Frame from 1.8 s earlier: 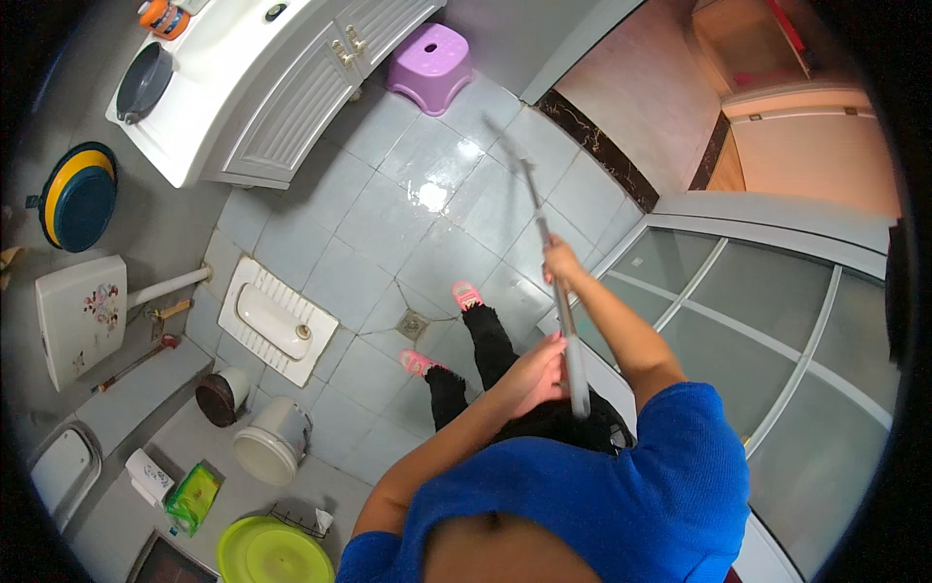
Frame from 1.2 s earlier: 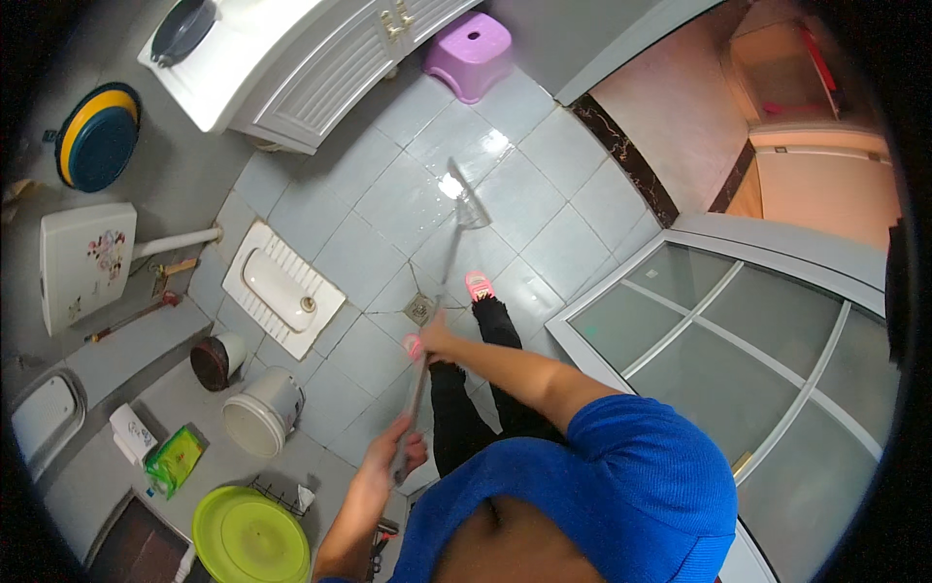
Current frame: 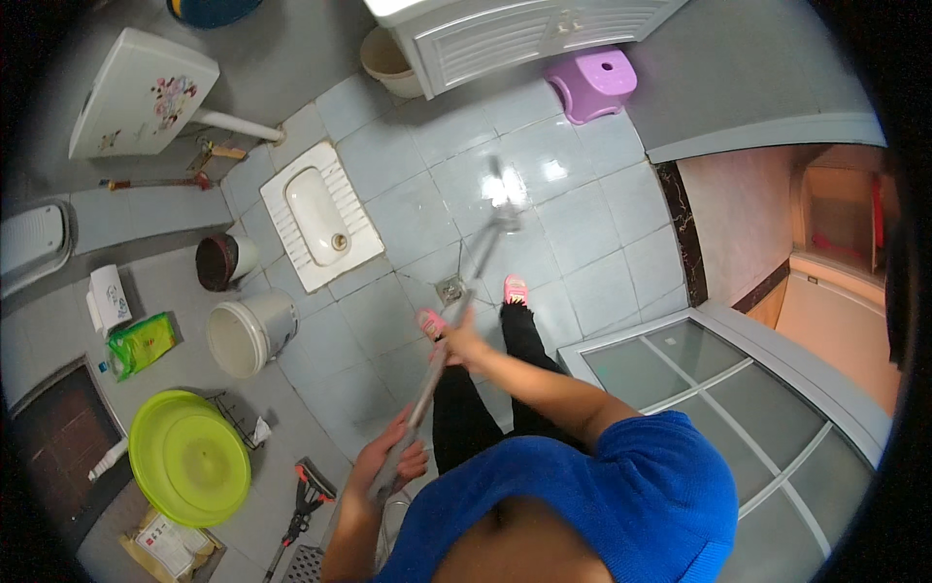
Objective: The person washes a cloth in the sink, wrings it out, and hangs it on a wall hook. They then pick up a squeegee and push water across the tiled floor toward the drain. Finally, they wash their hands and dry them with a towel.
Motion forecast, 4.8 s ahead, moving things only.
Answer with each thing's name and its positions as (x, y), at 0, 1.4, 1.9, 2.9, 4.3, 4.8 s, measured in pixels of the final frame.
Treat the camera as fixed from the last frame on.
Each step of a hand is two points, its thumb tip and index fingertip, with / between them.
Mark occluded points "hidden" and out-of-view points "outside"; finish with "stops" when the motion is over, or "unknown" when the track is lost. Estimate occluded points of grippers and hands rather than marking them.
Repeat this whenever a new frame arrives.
long-handled gray floor squeegee: (466, 296) (393, 262) (289, 349) (327, 184) (311, 156) (360, 198)
left hand: (401, 422)/(416, 401) (333, 348)/(339, 346) (254, 446)/(267, 430) (302, 372)/(311, 361) (308, 391)/(313, 384) (326, 422)/(331, 415)
right hand: (439, 327)/(462, 308) (404, 282)/(406, 281) (300, 362)/(313, 346) (329, 194)/(338, 183) (323, 152)/(327, 148) (379, 201)/(383, 205)

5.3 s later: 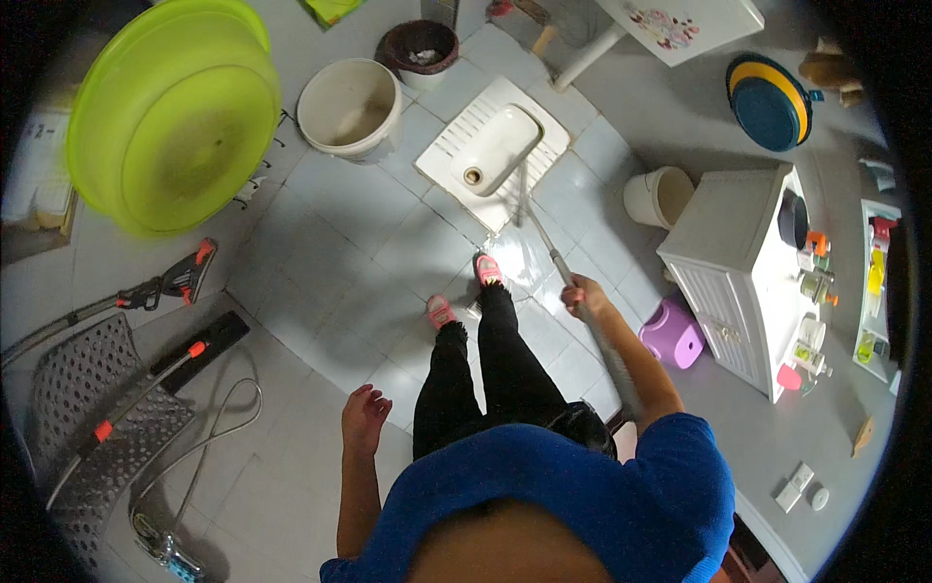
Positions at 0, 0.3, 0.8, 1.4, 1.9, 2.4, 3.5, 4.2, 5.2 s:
long-handled gray floor squeegee: (561, 265) (514, 218) (480, 158) (499, 183) (490, 219) (421, 282) (425, 350) (379, 357) (293, 340)
left hand: (366, 393)/(369, 387) (370, 394)/(373, 388) (402, 377)/(405, 372) (403, 357)/(406, 352) (408, 366)/(411, 361) (405, 401)/(409, 394) (437, 411)/(440, 404) (423, 456)/(425, 451) (368, 481)/(370, 475)
right hand: (570, 273)/(571, 285) (522, 224)/(527, 231) (488, 163)/(494, 170) (509, 188)/(513, 196) (508, 226)/(506, 228) (442, 298)/(435, 289) (441, 353)/(431, 346) (401, 361)/(392, 348) (297, 342)/(300, 338)

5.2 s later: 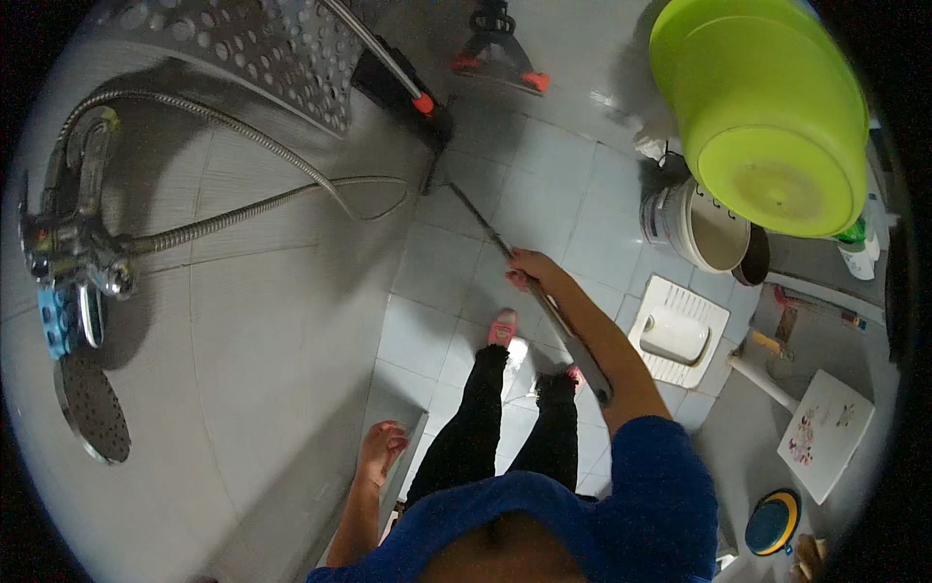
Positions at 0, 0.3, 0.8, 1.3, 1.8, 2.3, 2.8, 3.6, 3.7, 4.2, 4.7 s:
long-handled gray floor squeegee: (505, 252) (557, 253) (532, 222) (544, 240) (528, 238) (566, 254) (535, 215) (551, 249) (544, 270) (557, 263) (497, 216)
left hand: (391, 425)/(394, 419) (394, 425)/(397, 420) (384, 425)/(387, 422) (389, 412)/(392, 407) (395, 402)/(400, 401) (473, 380)/(485, 386) (474, 283)/(482, 293) (498, 327)/(498, 340) (482, 361)/(484, 370) (510, 353)/(507, 372) (421, 312)/(420, 330)
right hand: (511, 263)/(508, 259) (565, 276)/(564, 263) (531, 223)/(530, 230) (548, 253)/(548, 245) (528, 243)/(528, 238) (563, 274)/(563, 267) (521, 216)/(519, 219) (540, 254)/(535, 259) (531, 276)/(526, 279) (545, 271)/(541, 274) (483, 223)/(478, 227)

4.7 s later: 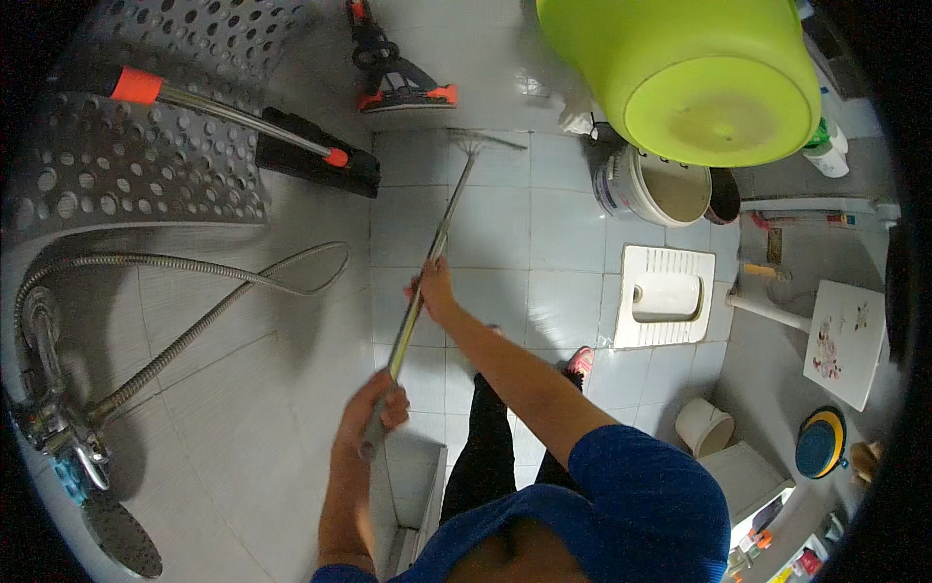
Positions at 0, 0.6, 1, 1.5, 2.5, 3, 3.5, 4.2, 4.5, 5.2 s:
long-handled gray floor squeegee: (435, 251) (454, 287) (576, 284) (491, 272) (560, 336) (620, 389) (555, 377) (665, 415) (662, 420) (700, 422)
left hand: (383, 374)/(387, 391) (422, 411)/(433, 426) (459, 431)/(465, 422) (430, 440)/(435, 434) (469, 443)/(473, 437) (529, 456)/(531, 450) (507, 461)/(508, 455) (601, 459)/(600, 454) (619, 459)/(617, 455) (633, 453)/(631, 448)
right hand: (427, 259)/(425, 264) (454, 292)/(454, 296) (578, 306)/(580, 283) (490, 278)/(488, 273) (561, 345)/(561, 332) (619, 414)/(617, 398) (558, 396)/(551, 382) (665, 431)/(664, 418) (663, 442)/(661, 426) (707, 437)/(700, 422)

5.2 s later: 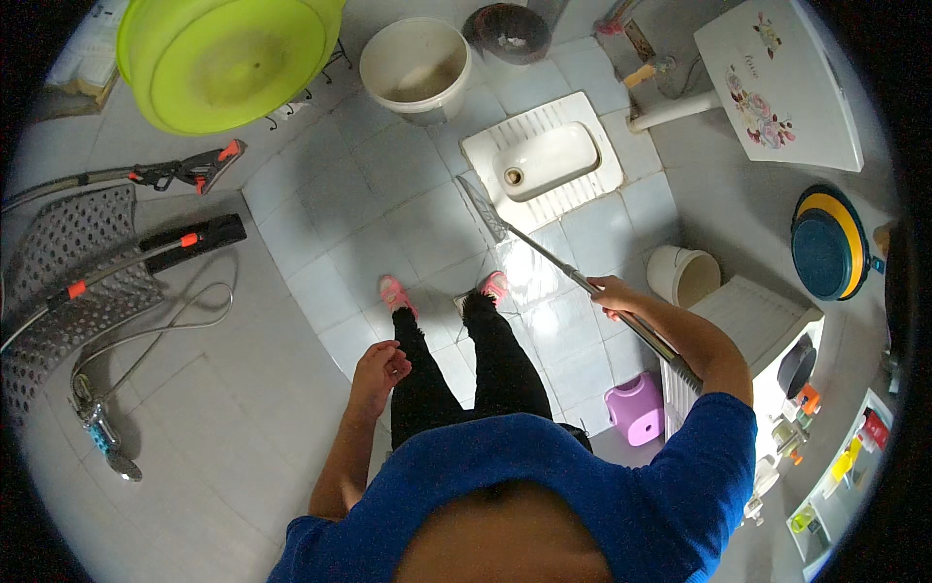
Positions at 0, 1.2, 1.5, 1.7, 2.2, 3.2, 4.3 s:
long-handled gray floor squeegee: (582, 281) (575, 239) (452, 141) (364, 124) (114, 113) (101, 140) (98, 149)
left hand: (389, 348)/(396, 344) (352, 372)/(360, 362) (287, 394)/(295, 384) (265, 406)/(271, 397) (221, 393)/(226, 385) (188, 324)/(192, 318) (214, 335)/(219, 330)
right hand: (600, 297)/(589, 280) (575, 257)/(570, 248) (421, 194)/(421, 173) (316, 183)/(327, 175) (64, 181)/(72, 158) (57, 165)/(61, 152) (485, 295)/(497, 285)

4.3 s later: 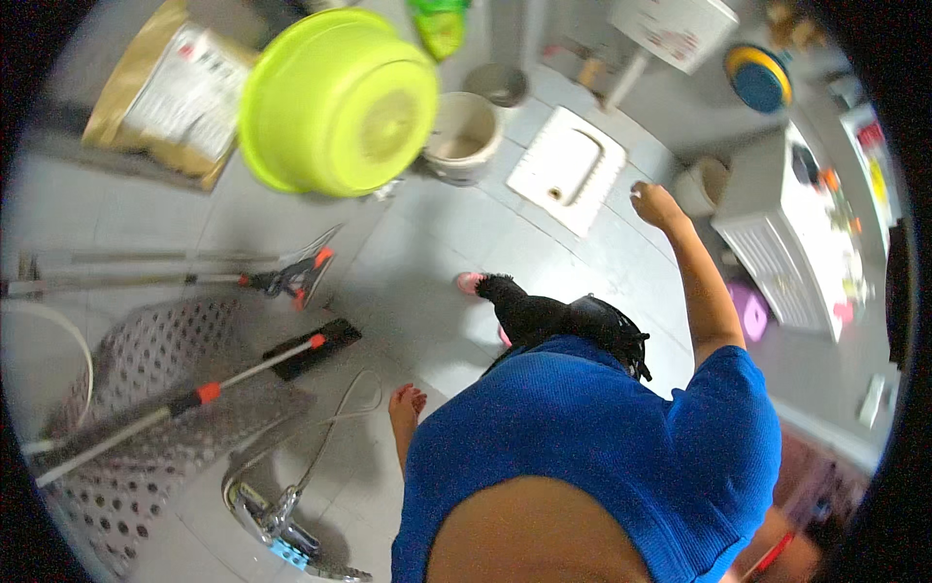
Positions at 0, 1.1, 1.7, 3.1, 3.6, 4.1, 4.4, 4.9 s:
left hand: (409, 386)/(410, 383) (693, 321)/(689, 318) (817, 226)/(819, 243) (807, 227)/(809, 231) (820, 231)/(821, 230) (828, 226)/(829, 221) (844, 229)/(850, 224) (802, 253)/(802, 253)
right hand: (634, 199)/(633, 196) (762, 394)/(760, 392) (831, 328)/(826, 322) (824, 230)/(823, 229) (822, 232)/(818, 226) (804, 232)/(802, 232) (822, 235)/(823, 235) (820, 235)/(814, 233)

